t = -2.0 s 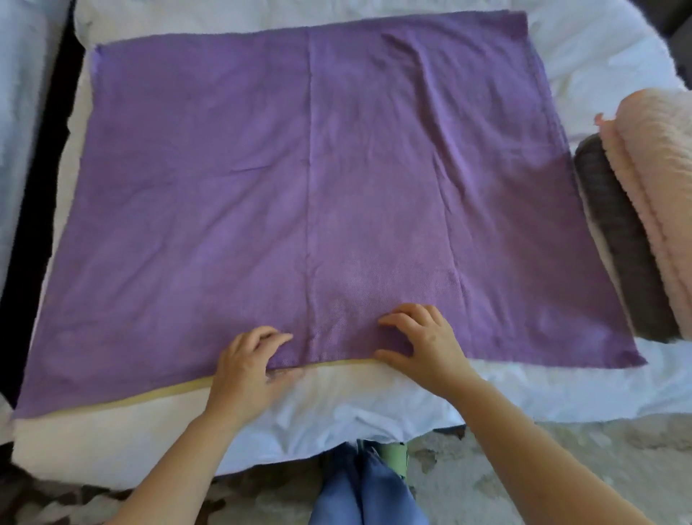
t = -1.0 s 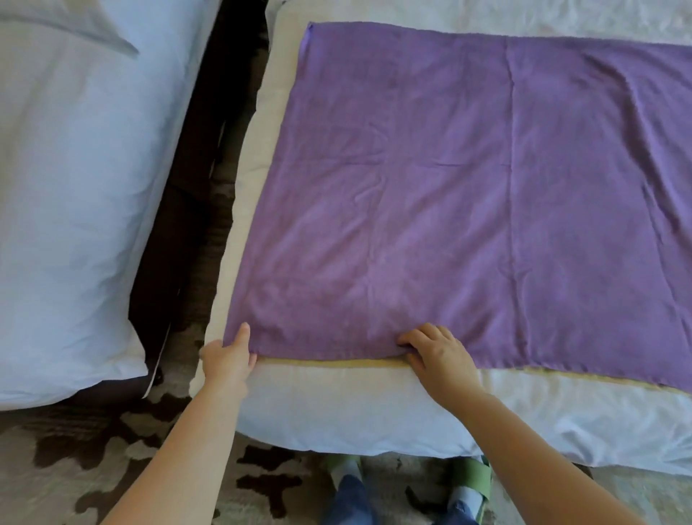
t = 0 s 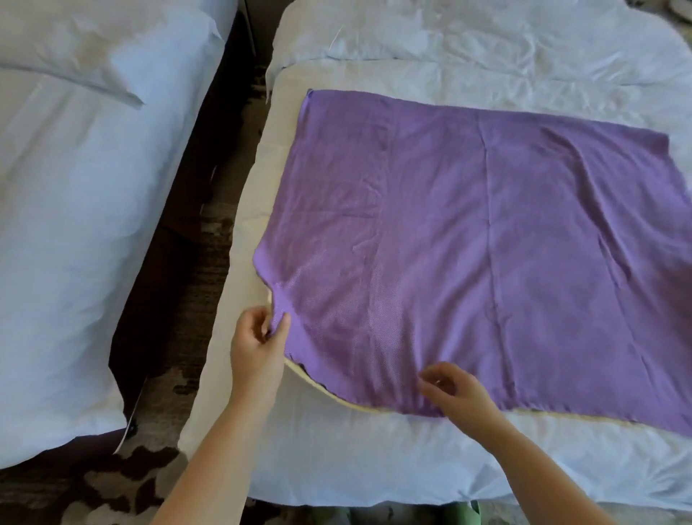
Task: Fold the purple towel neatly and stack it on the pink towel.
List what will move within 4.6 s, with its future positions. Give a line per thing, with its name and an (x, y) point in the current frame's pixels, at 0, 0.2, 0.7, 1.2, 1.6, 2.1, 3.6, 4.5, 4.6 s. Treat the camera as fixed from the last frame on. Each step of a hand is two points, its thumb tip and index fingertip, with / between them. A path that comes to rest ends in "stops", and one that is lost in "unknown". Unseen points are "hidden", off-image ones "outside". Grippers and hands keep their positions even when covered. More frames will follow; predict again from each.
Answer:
purple towel with yellow band: (481, 254) (525, 256) (651, 264) (650, 265) (643, 260) (613, 270) (594, 208) (575, 208) (576, 206)
left hand: (286, 316)/(277, 323) (410, 274)/(417, 272) outside outside (629, 362)/(589, 345) (550, 296)/(517, 285) (559, 127)/(547, 108) (497, 119)/(485, 120) (493, 115)/(484, 119)
right hand: (419, 388)/(420, 382) (507, 347)/(501, 348) outside outside outside outside (562, 130)/(555, 123) (638, 128)/(646, 123) (640, 123)/(654, 118)

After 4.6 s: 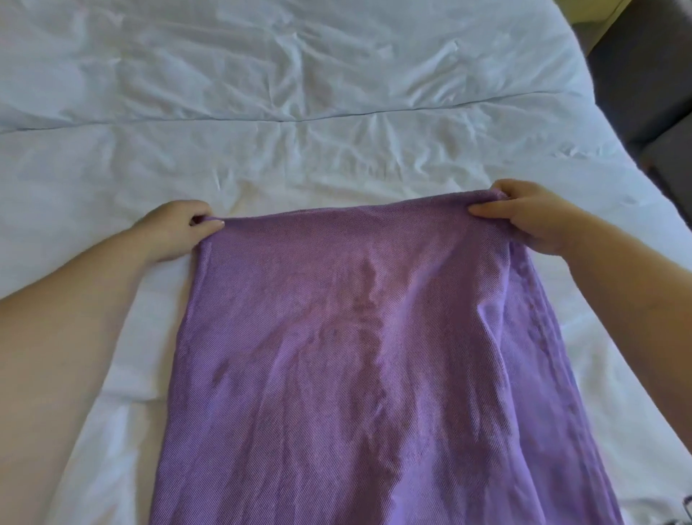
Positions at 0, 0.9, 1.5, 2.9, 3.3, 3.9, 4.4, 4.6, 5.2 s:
purple towel with yellow band: (373, 401) (365, 383) (361, 398) (355, 380) (351, 395) (363, 487) (369, 514) (373, 515) (376, 522)
left hand: (221, 220)/(207, 231) (292, 254)/(287, 225) (276, 275)/(259, 243) (173, 212)/(172, 214) (289, 324)/(278, 283) (292, 492)/(260, 442) (289, 514)/(265, 453) (290, 512)/(265, 451) outside/(267, 461)
right hand: (466, 213)/(487, 204) (504, 185)/(533, 183) (539, 196)/(541, 211) (486, 179)/(492, 175) (430, 301)/(427, 265) (545, 449)/(564, 453) (558, 465)/(566, 462) (553, 474)/(571, 475) (616, 488)/(608, 440)

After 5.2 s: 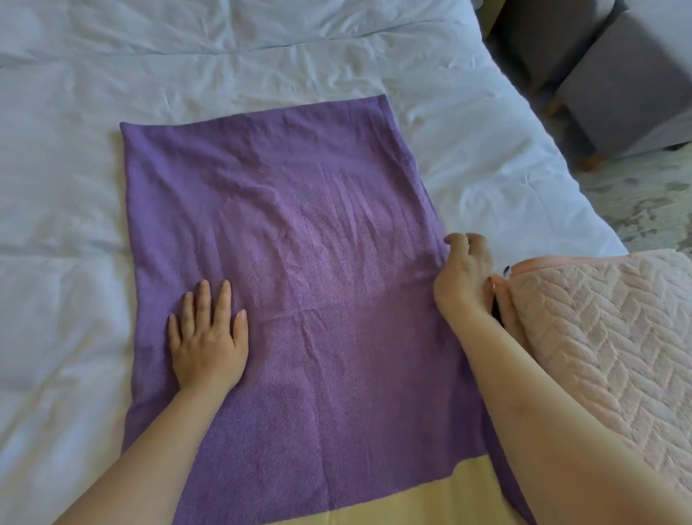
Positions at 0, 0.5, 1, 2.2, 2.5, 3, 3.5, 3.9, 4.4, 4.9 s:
purple towel with yellow band: (303, 312) (305, 316) (300, 368) (301, 457) (307, 450) (307, 461) (305, 492) (311, 477) (313, 464) (308, 403)
left hand: (242, 313)/(224, 288) (241, 374)/(218, 339) (167, 517)/(118, 495) outside outside outside outside outside outside outside
right hand: (456, 262)/(454, 237) (388, 316)/(401, 278) (484, 466)/(501, 438) outside outside outside outside outside outside (468, 515)/(479, 474)

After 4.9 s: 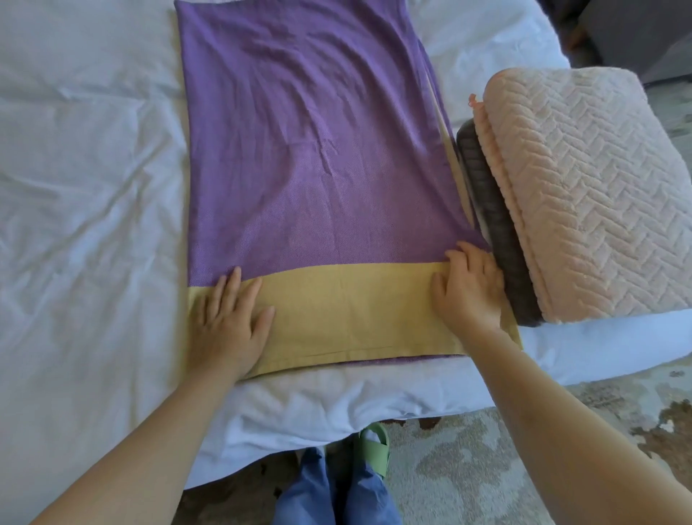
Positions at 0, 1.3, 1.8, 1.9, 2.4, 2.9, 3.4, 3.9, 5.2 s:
purple towel with yellow band: (324, 179) (319, 175) (315, 155) (316, 154) (323, 134) (322, 140) (325, 159) (324, 181) (315, 210)
left hand: (270, 307)/(256, 280) (346, 224)/(338, 194) (403, 124)/(404, 128) (417, 113)/(416, 122) (434, 100)/(432, 103) (425, 136)/(441, 129) (400, 239)/(400, 211) (252, 300)/(219, 268) (180, 373)/(168, 399)
right hand: (442, 271)/(453, 251) (444, 177)/(465, 165) (423, 143)/(430, 144) (435, 127)/(428, 135) (456, 145)/(447, 135) (431, 183)/(442, 157) (449, 253)/(479, 228) (373, 292)/(387, 256) (429, 380)/(424, 357)

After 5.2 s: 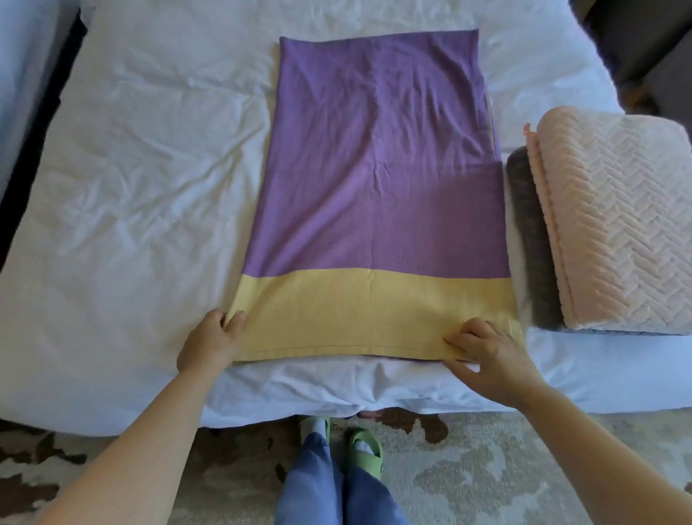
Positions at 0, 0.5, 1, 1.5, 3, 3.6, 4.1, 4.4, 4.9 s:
purple towel with yellow band: (378, 195) (376, 194) (378, 182) (380, 163) (368, 162) (370, 177) (358, 104) outside outside
left hand: (240, 311)/(226, 331) (277, 201)/(269, 208) (286, 116)/(282, 128) (294, 49)/(288, 62) (278, 137)/(272, 141) (268, 135)/(258, 122) outside outside outside
right hand: (450, 359)/(449, 340) (410, 242)/(418, 216) (420, 159)/(429, 140) (449, 72)/(463, 61) (449, 126)/(474, 115) (458, 141)/(482, 119) outside outside outside

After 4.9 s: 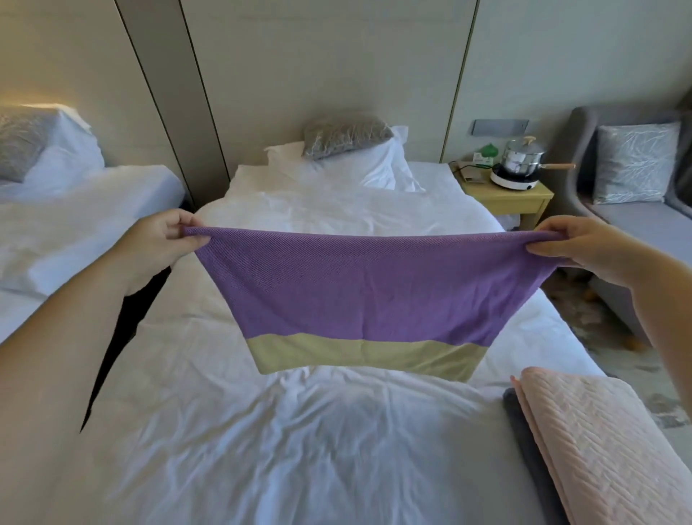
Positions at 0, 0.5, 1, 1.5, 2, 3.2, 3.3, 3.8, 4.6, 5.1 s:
purple towel with yellow band: (365, 303) (361, 367) (360, 382) (361, 375) (360, 362) (359, 356) (360, 358) (362, 384) (363, 399) (364, 397)
left hand: (205, 240)/(205, 233) (259, 274)/(261, 272) (287, 367)/(278, 364) (274, 431)/(256, 432) (289, 329)/(290, 329) (278, 413)/(273, 415) (274, 416)/(270, 416) (273, 403)/(254, 404) (287, 313)/(282, 317) (282, 312)/(277, 311)
right hand: (528, 252)/(529, 246) (446, 267)/(450, 268) (445, 356)/(454, 358) (455, 420)/(463, 420) (442, 347)/(441, 347) (447, 403)/(449, 401) (451, 409)/(456, 407) (452, 405)/(469, 395) (422, 320)/(427, 327) (434, 314)/(443, 322)

